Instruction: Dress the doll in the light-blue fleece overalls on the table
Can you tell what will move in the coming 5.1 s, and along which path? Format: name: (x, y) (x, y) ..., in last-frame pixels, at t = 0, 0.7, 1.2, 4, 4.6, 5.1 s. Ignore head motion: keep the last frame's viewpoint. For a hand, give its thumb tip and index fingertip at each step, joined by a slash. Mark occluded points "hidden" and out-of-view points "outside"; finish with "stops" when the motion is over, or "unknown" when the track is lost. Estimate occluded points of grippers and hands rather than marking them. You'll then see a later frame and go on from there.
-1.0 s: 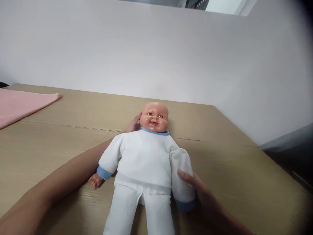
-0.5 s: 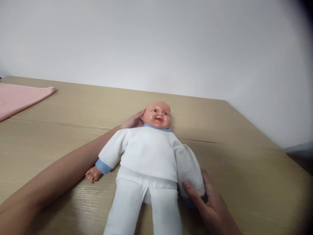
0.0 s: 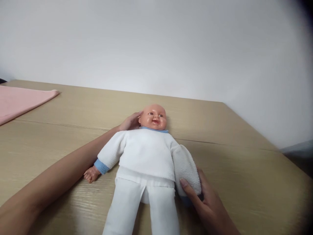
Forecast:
baby doll in white outfit: (147, 162) (147, 161) (147, 161) (141, 175) stops
left hand: (144, 111)/(153, 116) (144, 114)/(147, 112) (144, 114)/(146, 112) outside outside unknown
right hand: (181, 179)/(182, 163) (180, 177)/(180, 162) (180, 176)/(180, 161) outside outside outside

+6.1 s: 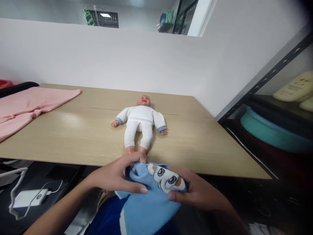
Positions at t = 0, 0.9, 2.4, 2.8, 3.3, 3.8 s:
light-blue fleece overalls: (149, 199) (146, 142) (128, 148) (137, 147) (142, 140) (138, 141)
left hand: (147, 195)/(144, 172) (128, 126)/(123, 106) (127, 123)/(130, 129) (131, 127)/(129, 135) (136, 121)/(137, 126) unknown
right hand: (165, 196)/(160, 181) (149, 125)/(150, 126) (127, 154)/(125, 134) (135, 136)/(135, 133) (138, 130)/(139, 127) (136, 139)/(134, 134)

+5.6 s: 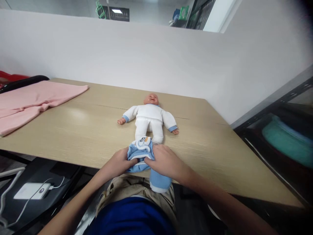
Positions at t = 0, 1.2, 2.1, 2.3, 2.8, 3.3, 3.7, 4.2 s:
light-blue fleece overalls: (147, 162) (148, 155) (149, 144) (148, 144) (152, 142) (154, 146) (159, 144) (160, 145)
left hand: (138, 159)/(138, 156) (136, 154)/(134, 143) (138, 146)/(138, 142) (134, 144)/(135, 140) (140, 123)/(140, 124) (160, 141)/(160, 139) (156, 140)/(159, 135) (155, 140)/(159, 137)

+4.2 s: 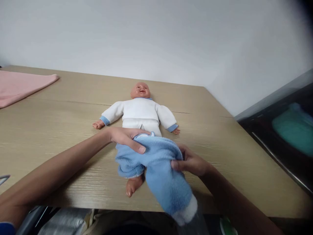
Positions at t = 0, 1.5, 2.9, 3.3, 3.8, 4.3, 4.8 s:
light-blue fleece overalls: (154, 163) (148, 151) (156, 167) (155, 166) (156, 166) (155, 167) (154, 163)

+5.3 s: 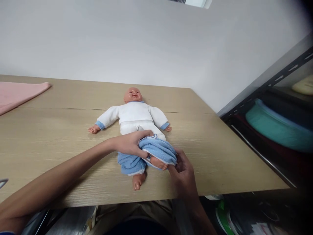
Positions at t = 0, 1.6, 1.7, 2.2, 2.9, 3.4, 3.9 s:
light-blue fleece overalls: (149, 152) (148, 153) (150, 153) (143, 147) (141, 135) (141, 138) (142, 139)
left hand: (148, 157)/(155, 142) (157, 160)/(152, 145) (155, 160)/(149, 144) (128, 138)/(127, 134) (125, 117)/(122, 121) (122, 122)/(122, 123) (124, 121)/(127, 123)
right hand: (164, 159)/(165, 151) (164, 158)/(160, 143) (164, 153)/(161, 146) (159, 129)/(158, 131) (152, 113)/(153, 117) (155, 118)/(151, 120) (153, 123)/(156, 124)

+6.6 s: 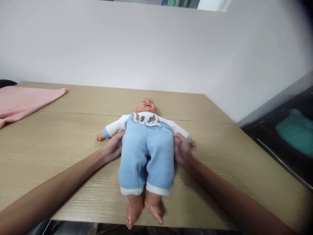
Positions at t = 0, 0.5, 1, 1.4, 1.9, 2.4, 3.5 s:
light-blue fleece overalls: (147, 150) (150, 151) (150, 153) (149, 153) (150, 149) (148, 146) (141, 144)
left hand: (133, 133)/(129, 136) (127, 124)/(133, 129) (126, 127)/(129, 128) (129, 127)/(130, 129) (129, 119)/(129, 125) (125, 122)/(125, 123) (115, 120)/(117, 121)

